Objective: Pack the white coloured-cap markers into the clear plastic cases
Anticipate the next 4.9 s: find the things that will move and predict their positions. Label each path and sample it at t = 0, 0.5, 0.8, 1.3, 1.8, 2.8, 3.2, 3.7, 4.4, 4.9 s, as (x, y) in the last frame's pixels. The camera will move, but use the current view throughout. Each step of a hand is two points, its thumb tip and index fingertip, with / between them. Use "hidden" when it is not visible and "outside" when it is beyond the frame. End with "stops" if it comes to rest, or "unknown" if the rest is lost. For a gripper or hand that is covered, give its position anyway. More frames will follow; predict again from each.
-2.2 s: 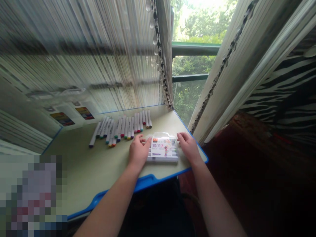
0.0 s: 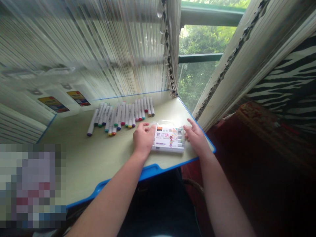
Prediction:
flat clear marker case with printed label: (168, 138) (169, 138) (168, 139) (168, 140) (169, 140) (168, 139) (169, 142) (169, 140) (164, 147) (154, 217)
left hand: (154, 125)/(149, 125) (154, 126)/(150, 125) (152, 127)/(151, 123) (153, 129)/(148, 128) (152, 128)/(148, 129) (151, 128)/(153, 124) (151, 132)/(155, 128) (151, 130)/(155, 128) (158, 130)/(158, 132) (136, 229)/(134, 192)
right hand: (185, 125)/(187, 119) (185, 126)/(187, 119) (183, 128)/(180, 127) (184, 128)/(183, 123) (186, 134)/(185, 127) (181, 133)/(179, 126) (181, 133)/(178, 127) (180, 132)/(176, 127) (181, 137)/(177, 127) (188, 226)/(182, 187)

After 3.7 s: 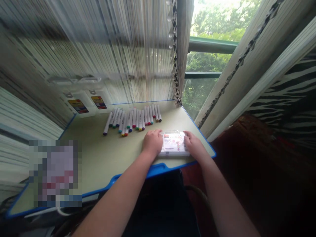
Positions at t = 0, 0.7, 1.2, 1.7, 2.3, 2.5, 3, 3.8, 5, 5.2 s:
flat clear marker case with printed label: (174, 144) (171, 148) (166, 201) (153, 167) (154, 157) (154, 155) (159, 155) (157, 154) stops
left hand: (159, 134)/(162, 132) (167, 133)/(166, 135) (153, 207)/(149, 181) (139, 174)/(142, 161) (139, 169)/(144, 159) (141, 168)/(144, 158) (163, 174)/(157, 152) (165, 167)/(162, 152) (166, 165)/(164, 150) (164, 165)/(165, 149)
right hand: (184, 137)/(180, 133) (186, 139)/(183, 132) (194, 208)/(189, 178) (170, 171)/(167, 162) (170, 166)/(164, 161) (170, 162)/(164, 160) (172, 161)/(166, 157) stops

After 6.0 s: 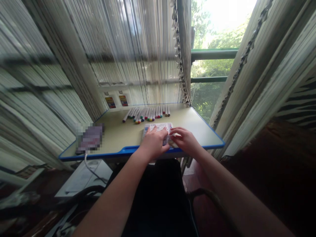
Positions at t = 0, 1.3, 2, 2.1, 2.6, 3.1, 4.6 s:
flat clear marker case with printed label: (160, 132) (157, 133) (158, 132) (158, 133) (159, 134) (165, 127) (182, 111)
left hand: (169, 145)/(169, 134) (148, 142)/(148, 132) (148, 140)/(148, 131) (148, 140)/(148, 131) (148, 143)/(148, 129) (155, 125)/(155, 121) (176, 106)/(175, 109)
right hand: (172, 137)/(169, 137) (171, 137)/(168, 135) (171, 138)/(168, 136) (170, 139)/(167, 136) (167, 147)/(165, 135) (176, 121)/(177, 120) (191, 106)/(190, 106)

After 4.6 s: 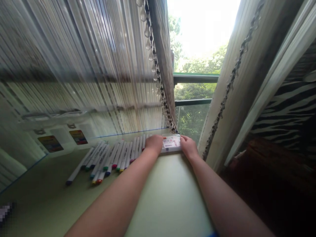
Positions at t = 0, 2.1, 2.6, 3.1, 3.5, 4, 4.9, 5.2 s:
flat clear marker case with printed label: (171, 144) hidden hidden (164, 155) stops
tall clear plastic case with flip lid: (46, 138) (45, 146) (34, 151) (32, 148) (107, 197) (107, 181) (93, 177) (112, 162)
left hand: (162, 140)/(162, 142) (29, 163)/(38, 156) (32, 161)/(30, 156) (22, 164)/(30, 169) (79, 151)/(95, 148) (79, 158)/(94, 145) (68, 146)/(97, 144) unknown
right hand: (181, 138)/(180, 136) (44, 160)/(65, 149) (31, 164)/(58, 150) (33, 166)/(60, 139) (88, 203)/(104, 179) (101, 184)/(111, 155) (101, 203)/(106, 164) (109, 175)/(121, 144)

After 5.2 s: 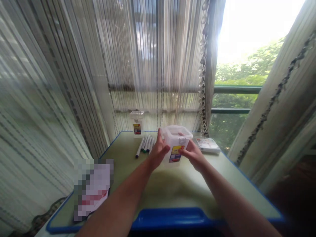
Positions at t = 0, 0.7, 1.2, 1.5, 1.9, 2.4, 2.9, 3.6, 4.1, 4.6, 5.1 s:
tall clear plastic case with flip lid: (176, 143) (163, 130) (168, 133) (170, 133) (165, 132) (166, 135) (174, 139) (174, 139) (174, 139) stops
white marker with teal cap: hidden hidden (183, 147) (182, 150) (187, 143) (199, 137) (173, 148) (172, 149) (171, 148) (169, 144) (167, 144)
right hand: (179, 149)/(178, 133) (186, 146)/(181, 142) (182, 154)/(179, 154) (182, 157)/(182, 155) (193, 142)/(189, 142) (224, 147)/(219, 143) (174, 154)/(173, 151) (174, 156)/(171, 147) (173, 154)/(172, 148) (181, 152)/(181, 142) (187, 151)/(185, 147)

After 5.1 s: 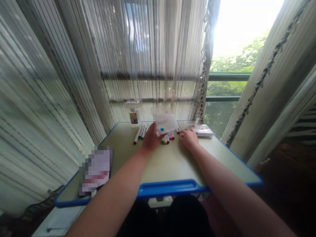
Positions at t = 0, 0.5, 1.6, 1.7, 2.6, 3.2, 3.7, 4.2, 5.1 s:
white marker with reddish-brown cap: (181, 131) (179, 134) (178, 137) (178, 137) (183, 126) (168, 131) stops
right hand: (182, 136)/(180, 133) (179, 136)/(177, 134) (179, 140)/(174, 138) (179, 140)/(174, 138) (197, 126)/(199, 122) (171, 136)/(169, 131) (171, 135)/(169, 132) (171, 136)/(171, 133) (180, 129)/(177, 122)

